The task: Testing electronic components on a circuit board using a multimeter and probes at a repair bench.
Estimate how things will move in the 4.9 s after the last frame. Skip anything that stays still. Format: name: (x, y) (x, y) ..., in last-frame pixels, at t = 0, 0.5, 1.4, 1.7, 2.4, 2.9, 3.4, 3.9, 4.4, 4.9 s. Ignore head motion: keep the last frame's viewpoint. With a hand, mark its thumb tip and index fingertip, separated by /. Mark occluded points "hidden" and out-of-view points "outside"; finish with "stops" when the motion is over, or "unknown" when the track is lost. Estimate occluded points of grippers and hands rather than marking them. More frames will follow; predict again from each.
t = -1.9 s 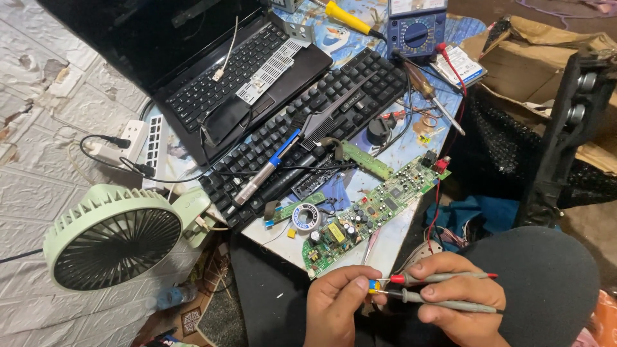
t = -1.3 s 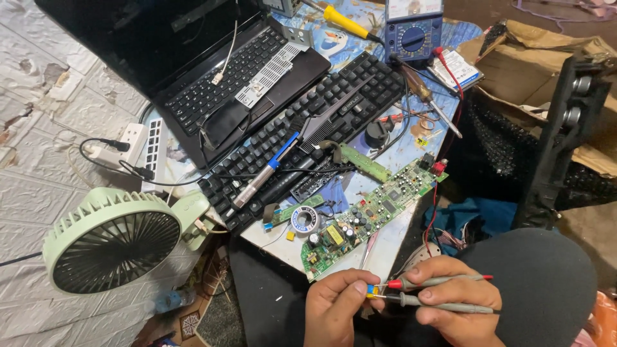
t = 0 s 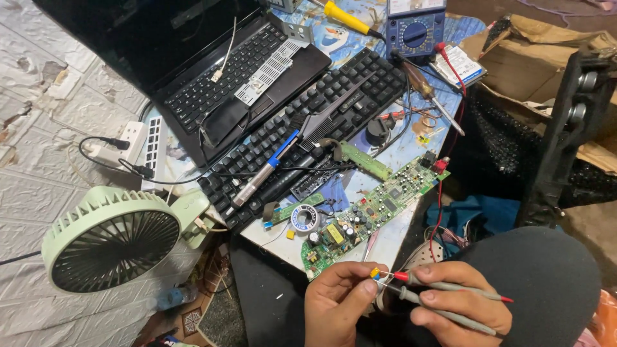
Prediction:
pair of red and black multimeter probes: (443, 299) (442, 299) (447, 295) (440, 297) (450, 289) (446, 288) (448, 290) (446, 289) (445, 291) (448, 287)
left hand: (374, 281)/(370, 271) (375, 282)/(371, 272) (375, 285)/(372, 276) (377, 284)/(373, 275) (372, 280)/(369, 268) (370, 276)/(370, 265) (377, 279)/(376, 266) (376, 279)/(377, 267) (376, 279)/(377, 267) (363, 272)/(373, 265)
right hand: (424, 318)/(417, 309) (418, 313)/(415, 306) (424, 310)/(428, 303) (417, 314)/(417, 307) (428, 300)/(438, 283) (424, 299)/(434, 280) (427, 305)/(429, 301) (420, 304)/(425, 298) (421, 303)/(428, 287) (429, 302)/(434, 283)

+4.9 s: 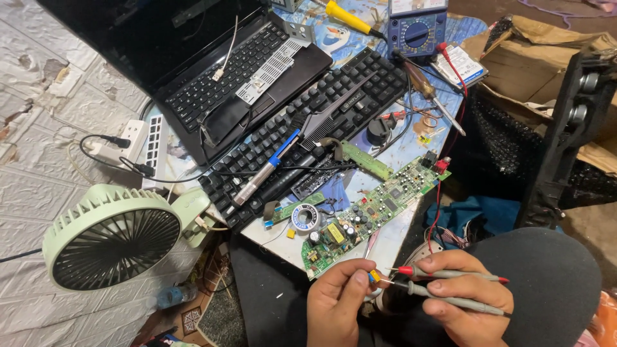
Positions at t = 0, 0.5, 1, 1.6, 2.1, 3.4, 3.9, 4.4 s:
yellow box capacitor: (290, 233) (290, 233) (290, 233) (290, 233) (290, 233) hidden (290, 236) (372, 276)
left hand: (364, 271)/(374, 264) (362, 270)/(374, 269) (363, 270)/(376, 269) (364, 270)/(376, 271) (364, 272)/(375, 268) (281, 254)/(292, 232) (282, 247)/(292, 233) (371, 284)/(370, 274)
right hand: (430, 302)/(435, 283) (425, 303)/(426, 281) (422, 305)/(425, 283) (427, 301)/(432, 282) (428, 302)/(432, 279) (438, 294)/(440, 274) (432, 297)/(437, 274) (439, 324)/(444, 313)

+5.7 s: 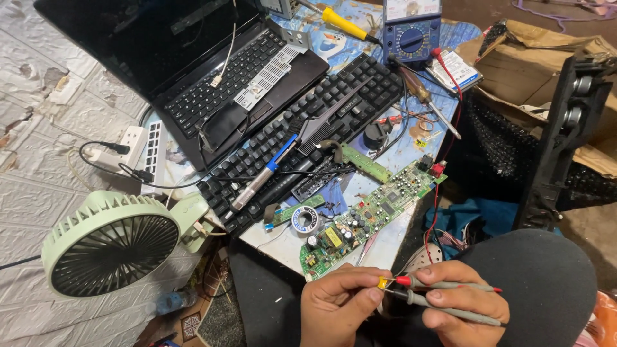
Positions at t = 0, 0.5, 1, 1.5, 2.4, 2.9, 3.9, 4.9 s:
left hand: (380, 287)/(380, 276) (370, 279)/(378, 270) (373, 283)/(383, 277) (374, 284)/(384, 278) (374, 284)/(384, 279) (375, 287)/(385, 280) (373, 286)/(378, 277) (382, 292)/(379, 281)
right hand: (429, 314)/(437, 292) (438, 326)/(440, 312) (436, 320)/(437, 298) (435, 321)/(438, 296) (435, 322)/(436, 300) (433, 321)/(437, 300) (437, 323)/(441, 320) (429, 319)/(434, 312)

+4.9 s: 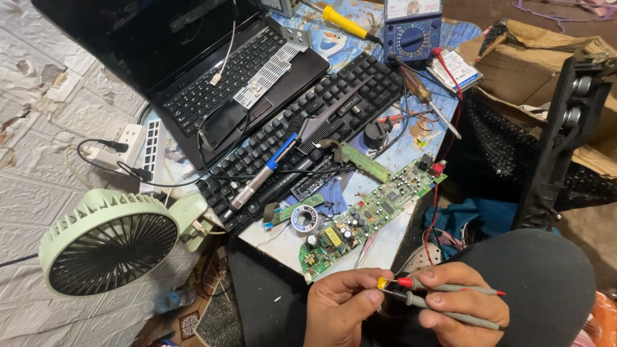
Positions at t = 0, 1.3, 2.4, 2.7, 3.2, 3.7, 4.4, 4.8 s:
right hand: (429, 319)/(433, 312) (436, 314)/(438, 295) (431, 322)/(436, 317) (429, 321)/(432, 312) (430, 314)/(436, 297) (437, 318)/(441, 298) (433, 316)/(436, 296) (431, 316)/(436, 297)

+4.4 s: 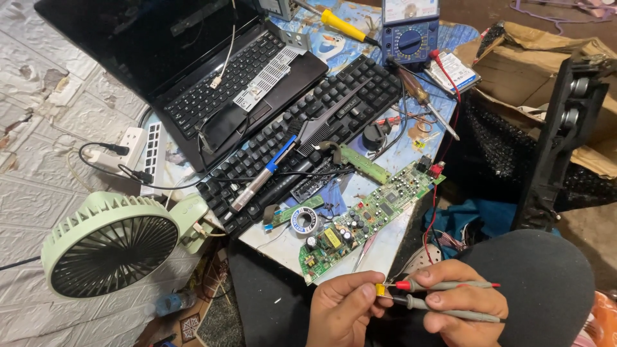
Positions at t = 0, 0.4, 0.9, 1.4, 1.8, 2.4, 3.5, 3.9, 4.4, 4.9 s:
pair of red and black multimeter probes: (443, 299) (442, 299) (440, 299) (441, 299) (440, 300) (446, 286) (444, 300) stops
yellow and blue capacitor: hidden hidden hidden hidden hidden (363, 280) (374, 291) stops
yellow box capacitor: (381, 289) (380, 289) (379, 290) (380, 291) (378, 291) hidden (289, 247) stops
left hand: (373, 284)/(384, 275) (373, 285)/(383, 275) (372, 286)/(382, 277) (373, 286)/(383, 278) (372, 288)/(382, 279) (288, 253)/(288, 245) (380, 297)/(376, 273) (383, 297)/(379, 276) stops
right hand: (432, 317)/(435, 297) (430, 317)/(435, 298) (430, 318)/(432, 300) (431, 319)/(434, 300) (429, 319)/(430, 303) (435, 303)/(440, 281) (438, 326)/(436, 321) (431, 318)/(435, 298) stops

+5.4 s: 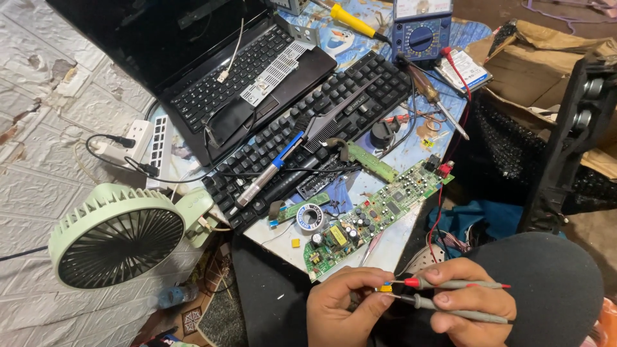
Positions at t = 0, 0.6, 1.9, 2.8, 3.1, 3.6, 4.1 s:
left hand: (390, 292)/(386, 280) (391, 290)/(377, 291) (396, 294)/(377, 294) (396, 296)/(380, 290) (396, 296)/(383, 289) (393, 294)/(380, 288) (390, 289)/(374, 288)
right hand: (438, 318)/(439, 303) (435, 325)/(438, 318) (441, 328)/(442, 321) (440, 323)/(441, 316) (437, 319)/(437, 308) (433, 319)/(435, 315) (440, 326)/(442, 313)

